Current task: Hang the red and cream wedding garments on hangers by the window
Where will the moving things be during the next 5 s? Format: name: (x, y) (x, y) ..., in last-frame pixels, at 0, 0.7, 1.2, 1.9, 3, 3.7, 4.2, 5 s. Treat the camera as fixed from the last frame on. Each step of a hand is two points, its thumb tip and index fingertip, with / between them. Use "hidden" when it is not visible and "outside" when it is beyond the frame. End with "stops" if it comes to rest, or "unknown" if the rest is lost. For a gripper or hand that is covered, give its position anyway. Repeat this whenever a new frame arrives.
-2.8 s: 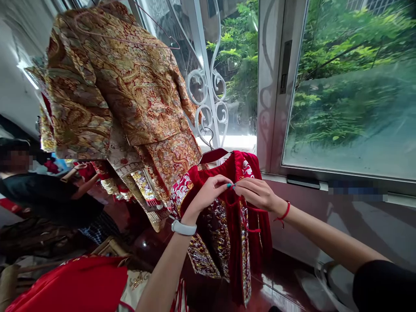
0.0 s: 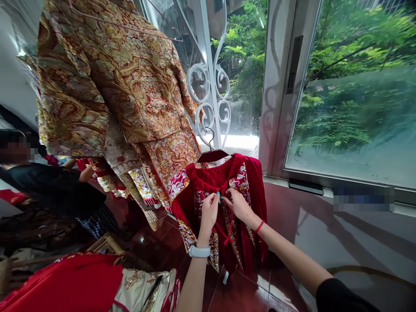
red embroidered skirt with drawstring: (222, 217) (224, 222) (219, 225) (218, 219) (218, 225) (217, 221) (219, 222) (229, 219)
left hand: (220, 193)/(220, 205) (204, 208)/(202, 214) (213, 198)/(214, 186) (216, 192)/(216, 193) (204, 207)/(202, 209) (199, 204)/(199, 206) (235, 170)/(238, 161) (247, 165)/(241, 162)
right hand: (225, 199)/(224, 195) (236, 196)/(233, 197) (226, 184)/(226, 187) (216, 190)/(215, 193) (239, 193)/(240, 198) (245, 202)/(243, 205) (243, 180)/(238, 178) (259, 173)/(256, 174)

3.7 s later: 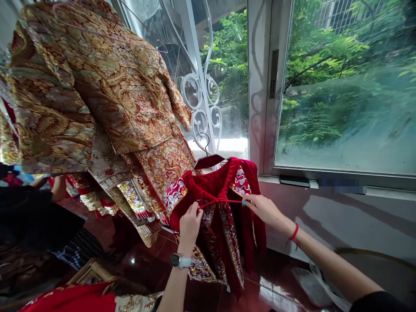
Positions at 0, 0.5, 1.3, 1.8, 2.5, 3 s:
red embroidered skirt with drawstring: (220, 225) (222, 226) (231, 221) (224, 225) (228, 233) (224, 230)
left hand: (199, 211)/(199, 212) (233, 172)/(235, 163) (243, 167)/(237, 165) (239, 165)/(236, 171) (164, 215)/(163, 204) (173, 238)/(171, 233)
right hand: (245, 203)/(243, 206) (240, 182)/(235, 181) (254, 174)/(252, 174) (253, 179)/(249, 172) (247, 174)/(241, 165) (250, 171)/(243, 167)

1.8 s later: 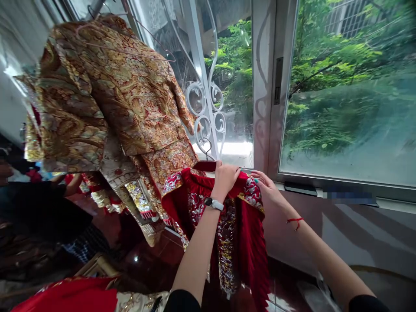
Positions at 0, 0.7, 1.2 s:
red embroidered skirt with drawstring: (222, 230) (227, 238) (223, 234)
left hand: (239, 170)/(236, 176) (165, 217)/(164, 206) (173, 240)/(171, 235)
right hand: (252, 184)/(249, 177) (247, 178)/(242, 169) (250, 175)/(243, 171)

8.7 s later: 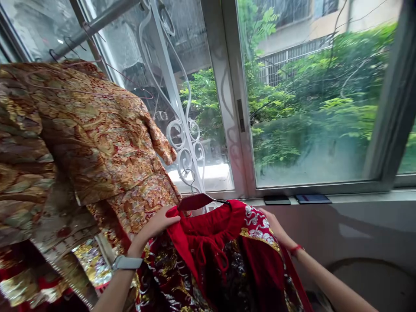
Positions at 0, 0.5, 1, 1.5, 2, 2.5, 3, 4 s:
red embroidered skirt with drawstring: (231, 264) (217, 279) stops
red embroidered jacket: (172, 269) (203, 257) (191, 271) (169, 279) (164, 249) (168, 252) (243, 246) (227, 247)
left hand: (180, 217)/(180, 217) (186, 215)/(185, 211) (166, 223)/(169, 206) (155, 220)/(158, 205) (151, 211)/(166, 196) (156, 221)/(158, 215) (161, 250)/(167, 231) (178, 221)/(176, 209)
right hand: (251, 217)/(253, 217) (247, 177)/(243, 175) (251, 189)/(248, 189) (249, 199)/(241, 194) (242, 240)/(239, 225) (248, 222)/(243, 211) (247, 208)/(244, 197) (224, 247)/(221, 222)

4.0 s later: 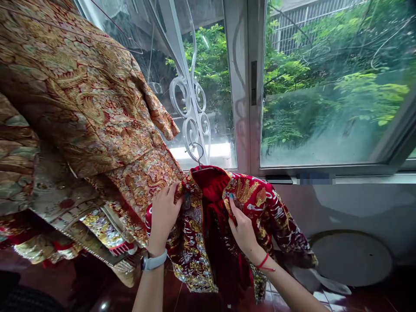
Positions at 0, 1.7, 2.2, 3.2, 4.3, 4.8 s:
red embroidered jacket: (234, 221) (214, 232) (223, 228) (223, 233) (224, 227) (218, 228)
right hand: (230, 220)/(228, 198) (247, 178)/(243, 176) (246, 178)/(238, 169) (235, 180)/(228, 171) (233, 179)/(229, 173) (230, 201)/(222, 192)

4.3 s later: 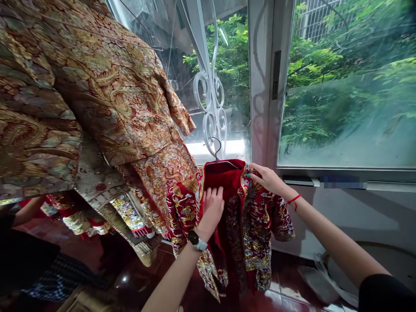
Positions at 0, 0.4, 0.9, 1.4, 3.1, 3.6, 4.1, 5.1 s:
red embroidered jacket: (237, 221) (231, 220) (241, 225) (239, 229) (235, 232) (241, 239) (242, 245) (242, 244)
left hand: (222, 200)/(224, 188) (201, 215)/(197, 201) (182, 211)/(179, 195) (215, 218)/(206, 202) outside outside outside outside
right hand: (249, 174)/(244, 168) (245, 196)/(237, 186) (250, 179)/(252, 183) (244, 187)/(247, 188) (274, 291)/(267, 289) outside outside outside

